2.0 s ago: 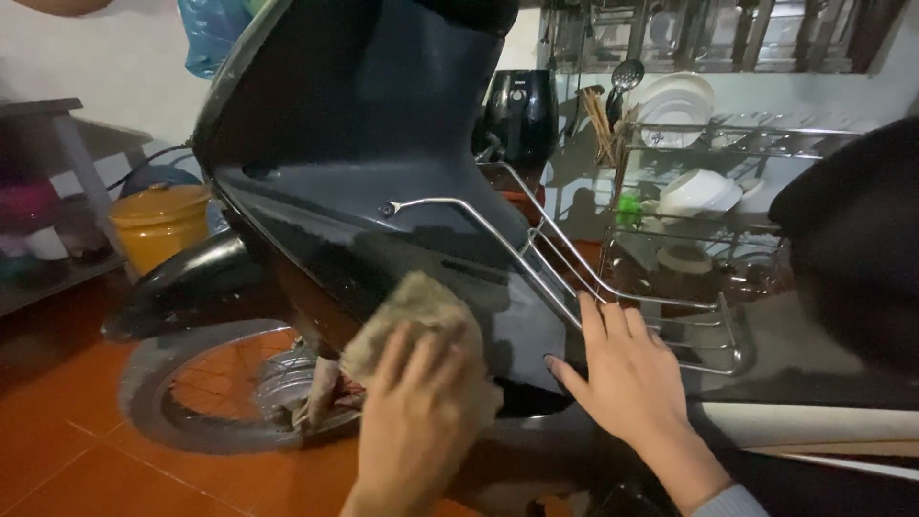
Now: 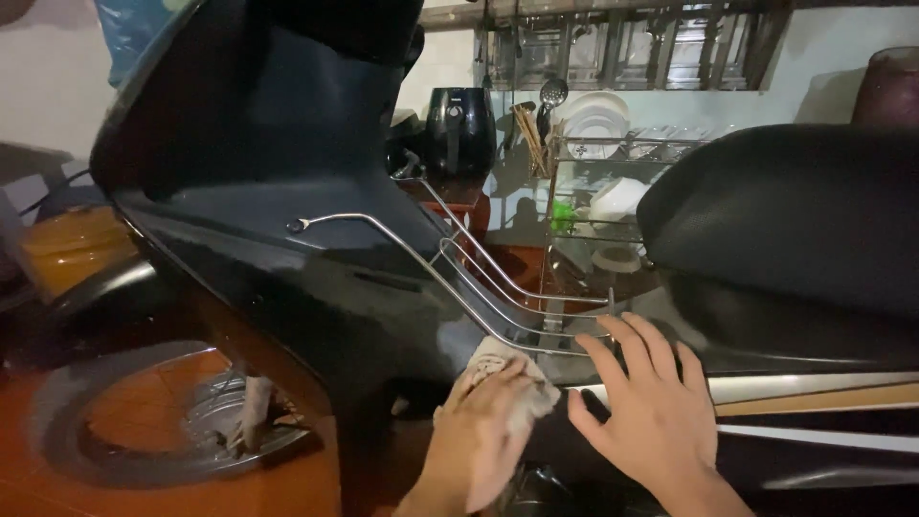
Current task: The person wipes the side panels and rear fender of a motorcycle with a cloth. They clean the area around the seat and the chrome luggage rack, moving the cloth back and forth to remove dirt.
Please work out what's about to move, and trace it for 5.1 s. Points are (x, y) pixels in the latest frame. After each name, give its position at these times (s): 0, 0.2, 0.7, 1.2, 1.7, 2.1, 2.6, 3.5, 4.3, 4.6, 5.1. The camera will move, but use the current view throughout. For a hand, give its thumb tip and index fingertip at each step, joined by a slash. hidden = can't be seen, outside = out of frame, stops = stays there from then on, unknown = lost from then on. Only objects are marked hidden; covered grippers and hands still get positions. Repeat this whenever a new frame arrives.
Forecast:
beige cleaning cloth: (505, 388) (525, 438) (540, 415) (545, 367) (526, 391) (539, 422) (571, 427) (508, 420) (511, 403) (519, 429) (475, 394)
left hand: (524, 414)/(532, 384) (490, 376)/(522, 388) (484, 361)/(497, 351) (556, 425)/(544, 376) (464, 360)/(480, 363) (476, 376)/(473, 350) (523, 443)/(498, 346) (493, 384)/(492, 361) (469, 395)/(458, 371) (450, 362)/(456, 363) (437, 350)/(470, 350)
right hand: (574, 390)/(584, 340) (564, 380)/(561, 334) (546, 394)/(531, 382) (601, 339)/(542, 353) (594, 347)/(574, 347) (604, 339)/(574, 355) (552, 378)/(566, 372) (546, 386)/(536, 379) (553, 398)/(569, 385) (548, 372)/(559, 350) (529, 370)/(505, 362)

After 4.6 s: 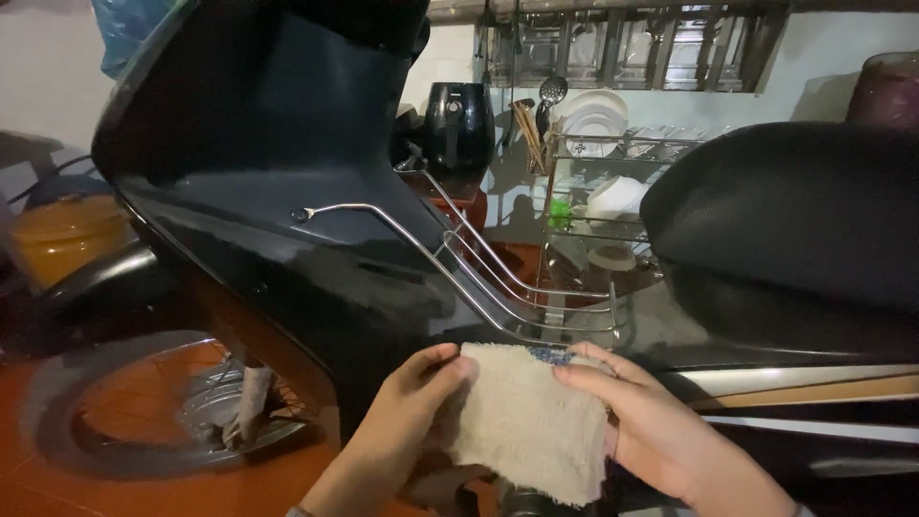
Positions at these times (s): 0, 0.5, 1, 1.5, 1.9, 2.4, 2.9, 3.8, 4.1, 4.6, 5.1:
beige cleaning cloth: (530, 418) (487, 383) (460, 395) (172, 256) (300, 329) (300, 394) (298, 400) (214, 302) (310, 342) (324, 338) (354, 355)
left hand: (463, 351)/(467, 353) (452, 339)/(480, 341) (398, 359)/(493, 358) (214, 284)/(213, 237) (323, 360)/(335, 304) (330, 399)/(283, 357) (291, 384)/(287, 356) (249, 332)/(246, 272) (339, 377)/(342, 326) (358, 369)/(363, 336) (396, 398)/(394, 355)
right hand: (561, 362)/(568, 342) (542, 360)/(517, 353) (510, 359)/(462, 358) (534, 370)/(543, 328) (520, 387)/(524, 333) (516, 395)/(522, 334) (514, 379)/(529, 339) (508, 381)/(517, 330) (512, 381)/(519, 331) (518, 384)/(520, 332) (519, 391)/(522, 335)

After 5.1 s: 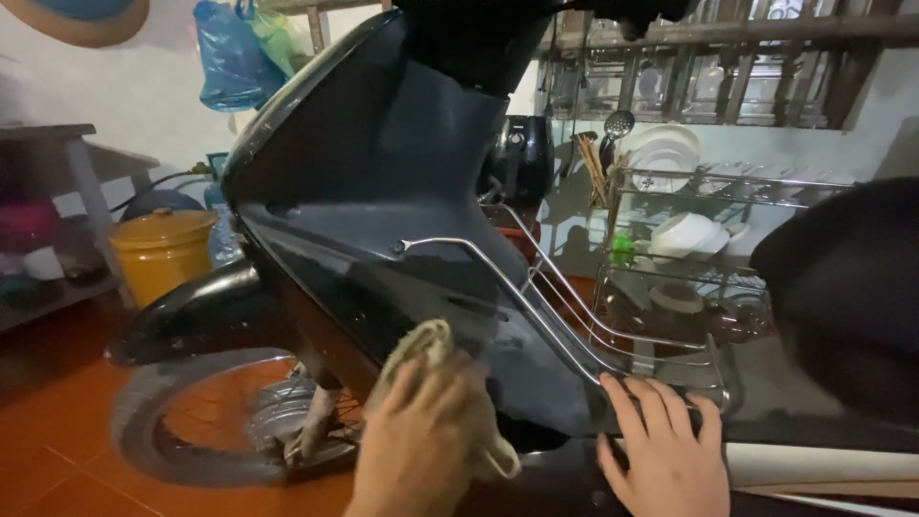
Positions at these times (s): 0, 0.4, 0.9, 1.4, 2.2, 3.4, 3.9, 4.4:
beige cleaning cloth: (439, 388) (455, 394) (368, 392) (414, 426) (392, 394) (419, 414) (387, 383) (376, 403)
left hand: (481, 438)/(478, 391) (494, 424)/(497, 395) (408, 403)/(364, 343) (450, 450)/(429, 393) (450, 424)/(459, 386) (453, 426)/(474, 380) (419, 414)/(423, 358) (411, 426)/(386, 354)
right hand: (601, 441)/(607, 381) (601, 442)/(607, 379) (602, 437)/(608, 380) (597, 433)/(603, 380) (602, 426)/(604, 378) (608, 449)/(606, 383) (590, 451)/(605, 383) (587, 452)/(603, 385)

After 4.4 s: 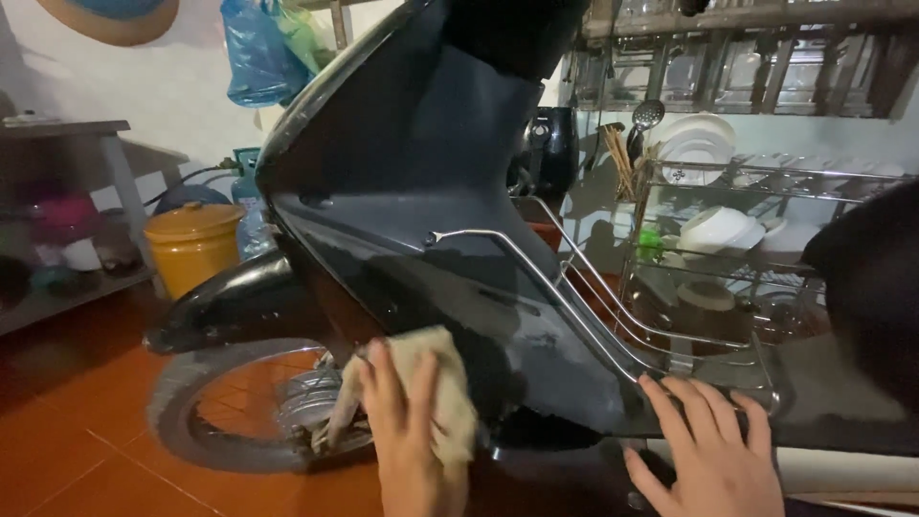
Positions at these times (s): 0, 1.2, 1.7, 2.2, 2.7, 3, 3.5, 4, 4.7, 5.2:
beige cleaning cloth: (416, 391) (371, 411) (397, 378) (442, 446) (263, 299) (417, 349) (329, 241) (309, 231) (434, 382) (438, 361)
left hand: (450, 415)/(426, 342) (392, 393)/(413, 402) (435, 411)/(385, 367) (474, 453)/(475, 405) (305, 307)/(313, 278) (455, 389)/(449, 321) (353, 279)/(316, 224) (325, 269)/(307, 218) (459, 410)/(461, 360) (429, 369)/(444, 342)

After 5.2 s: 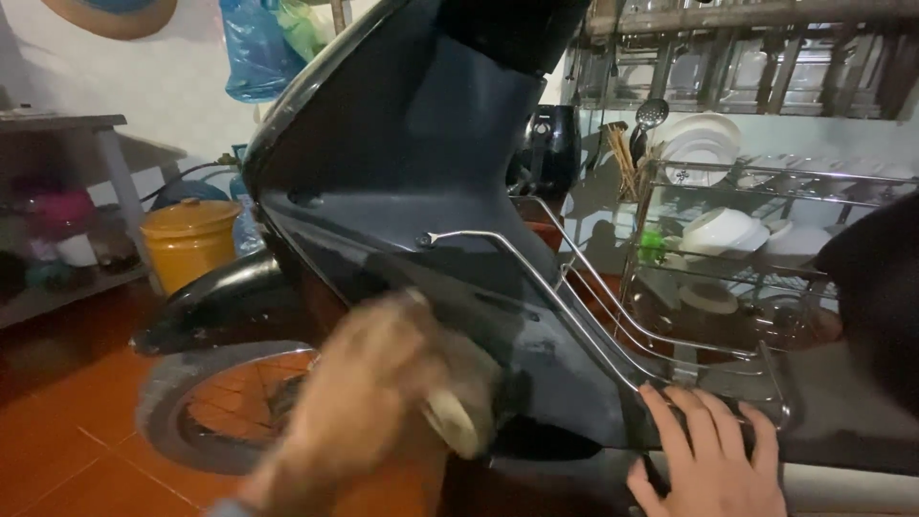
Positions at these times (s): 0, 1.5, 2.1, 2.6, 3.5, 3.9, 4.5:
beige cleaning cloth: (438, 373) (430, 376) (458, 419) (432, 387) (446, 370) (449, 376) (283, 286)
left hand: (428, 382)/(445, 353) (445, 366)/(443, 341) (455, 483)/(505, 447) (426, 393)/(458, 368) (475, 404)/(479, 369) (501, 411)/(487, 375) (327, 307)/(316, 278)

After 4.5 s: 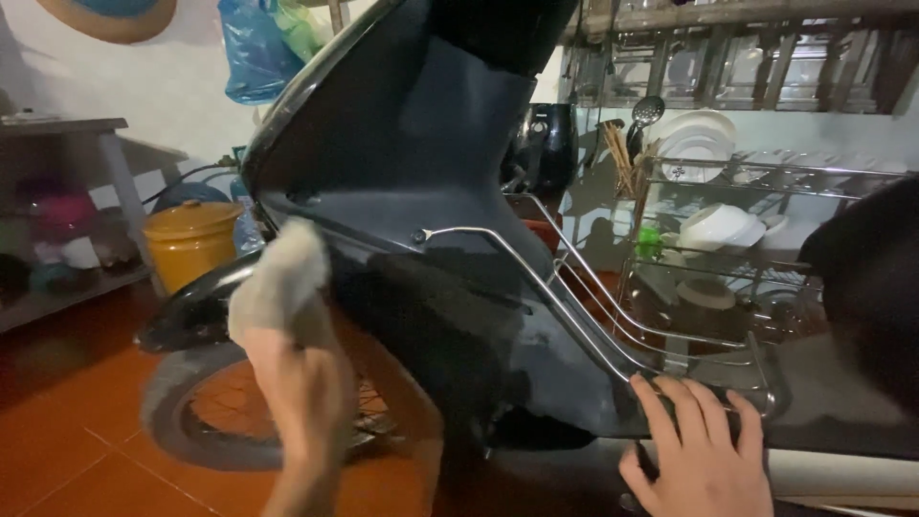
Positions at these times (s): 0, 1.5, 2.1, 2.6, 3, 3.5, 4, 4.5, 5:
beige cleaning cloth: (281, 283) (432, 394) (419, 342) (414, 367) (433, 383) (372, 316) (289, 253) (285, 252) (421, 485)
left hand: (324, 302)/(314, 275) (456, 415)/(473, 384) (447, 383)/(451, 342) (449, 422)/(462, 374) (490, 432)/(475, 401) (393, 359)/(406, 320) (319, 251)/(330, 268) (314, 268)/(299, 235) (417, 455)/(419, 450)

